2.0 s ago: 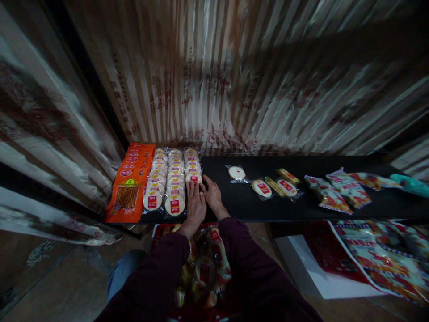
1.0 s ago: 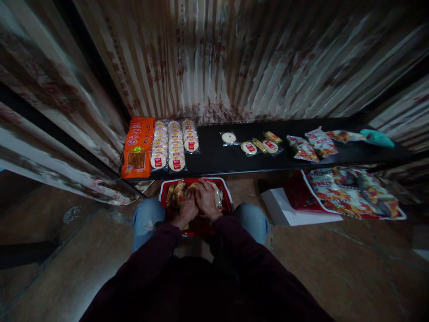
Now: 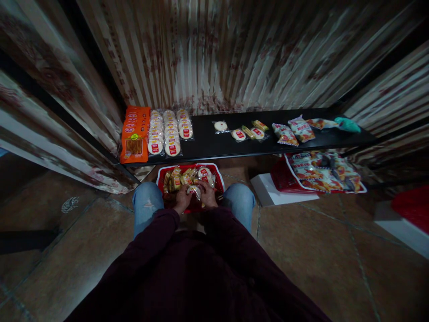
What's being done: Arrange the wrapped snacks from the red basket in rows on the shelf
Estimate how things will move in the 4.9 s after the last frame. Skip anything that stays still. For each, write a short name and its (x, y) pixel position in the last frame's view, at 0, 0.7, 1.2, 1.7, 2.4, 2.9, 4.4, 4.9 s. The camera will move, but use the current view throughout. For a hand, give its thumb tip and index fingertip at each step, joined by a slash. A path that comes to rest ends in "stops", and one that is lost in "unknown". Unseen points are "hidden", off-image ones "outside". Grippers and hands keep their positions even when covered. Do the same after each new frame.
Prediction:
round white wrapped rice cracker with red label: (194, 191) (194, 187) (192, 187) (194, 183) (189, 188) (190, 188) (197, 182) (199, 183)
left hand: (191, 194)/(190, 186) (188, 188)/(189, 184) stops

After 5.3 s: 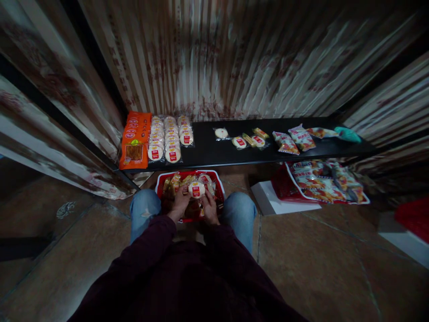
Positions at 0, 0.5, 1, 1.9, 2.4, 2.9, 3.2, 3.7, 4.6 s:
round white wrapped rice cracker with red label: (196, 190) (197, 182) (197, 173) (195, 153) (192, 146) (190, 143) (190, 142) stops
left hand: (192, 193)/(190, 185) (192, 186)/(191, 177) (190, 178)/(190, 170) (187, 162)/(190, 155) (189, 155)/(191, 148) (191, 153)/(192, 145) (192, 154)/(192, 144) (192, 156)/(193, 146) (193, 163)/(198, 158)
right hand: (203, 194)/(202, 188) (204, 187)/(204, 179) (204, 179)/(203, 173) (202, 158)/(201, 154) (200, 150)/(199, 145) (197, 149)/(196, 143) (196, 148)/(195, 144) (194, 148)/(194, 143) (199, 155)/(198, 150)

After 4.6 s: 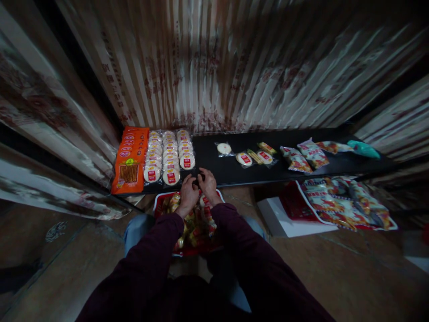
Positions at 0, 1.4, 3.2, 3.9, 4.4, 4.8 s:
round white wrapped rice cracker with red label: hidden (205, 209) (197, 216) (193, 232) (193, 221) (192, 219)
left hand: (193, 186)/(198, 179) (200, 221)/(199, 217) (192, 222)/(189, 214) (191, 219)/(189, 218) (189, 220)/(184, 220) (189, 224)/(184, 222)
right hand: (200, 176)/(199, 169) (202, 222)/(202, 209) unknown

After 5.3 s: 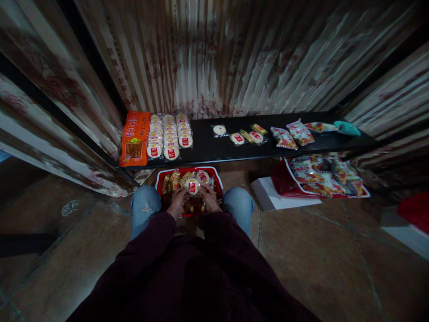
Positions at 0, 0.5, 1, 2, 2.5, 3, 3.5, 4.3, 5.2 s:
round white wrapped rice cracker with red label: (192, 186) (192, 185) (194, 183) (196, 174) (195, 166) (193, 156) (191, 150) (190, 146) (189, 145)
left hand: (189, 188)/(185, 190) (189, 187)/(185, 189) (190, 185)/(187, 187) (191, 178)/(188, 177) (189, 171)/(188, 170) (187, 164)/(187, 160) (186, 159)/(186, 152) (187, 156)/(187, 147) (189, 157)/(191, 149)
right hand: (199, 188)/(200, 185) (199, 186)/(199, 183) (202, 185)/(202, 182) (202, 178)/(202, 174) (201, 169)/(202, 165) (199, 160)/(200, 155) (197, 153)/(198, 150) (196, 149)/(196, 145) (195, 149)/(195, 146)

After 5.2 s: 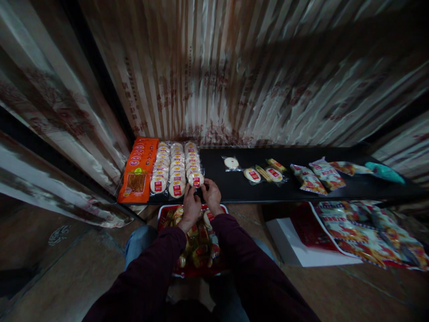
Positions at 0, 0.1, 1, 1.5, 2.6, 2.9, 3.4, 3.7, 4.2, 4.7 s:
round white wrapped rice cracker with red label: (208, 217) (208, 217) (208, 217) (208, 217) (208, 217) (208, 217) (208, 217) (208, 217) (203, 224) (201, 226)
small colorful snack bag: hidden hidden hidden hidden (215, 242) (212, 238) (212, 244) (203, 257) stops
left hand: (196, 197)/(199, 186) (196, 197)/(199, 186) (196, 198)/(200, 187) (197, 203)/(203, 197) (181, 261)/(181, 247) (181, 262)/(181, 247) (182, 259)/(182, 246) stops
right hand: (203, 185)/(203, 181) (203, 185)/(203, 181) (201, 187)/(201, 180) (206, 192)/(205, 185) (217, 247)/(217, 235) (214, 245)/(215, 235) (207, 247)/(209, 246) (213, 232)/(213, 224) (201, 228)/(199, 222) (198, 235)/(202, 219)

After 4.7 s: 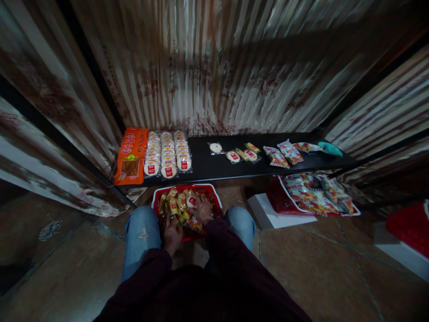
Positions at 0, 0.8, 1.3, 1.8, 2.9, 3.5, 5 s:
round white wrapped rice cracker with red label: (192, 202) (187, 208) (183, 208) (184, 206) (188, 209) (185, 207) (179, 208)
left hand: (177, 227)/(178, 219) (180, 214)/(181, 207) (179, 206)/(177, 205) (181, 204)/(179, 204) (180, 209)/(178, 208) (181, 208)/(178, 206) (177, 207)/(180, 207)
right hand: (190, 209)/(193, 196) (185, 216)/(191, 199) (190, 210)/(190, 205) (192, 208)/(193, 203) (192, 209)/(192, 203) (191, 210)/(190, 204) (189, 212)/(188, 207)

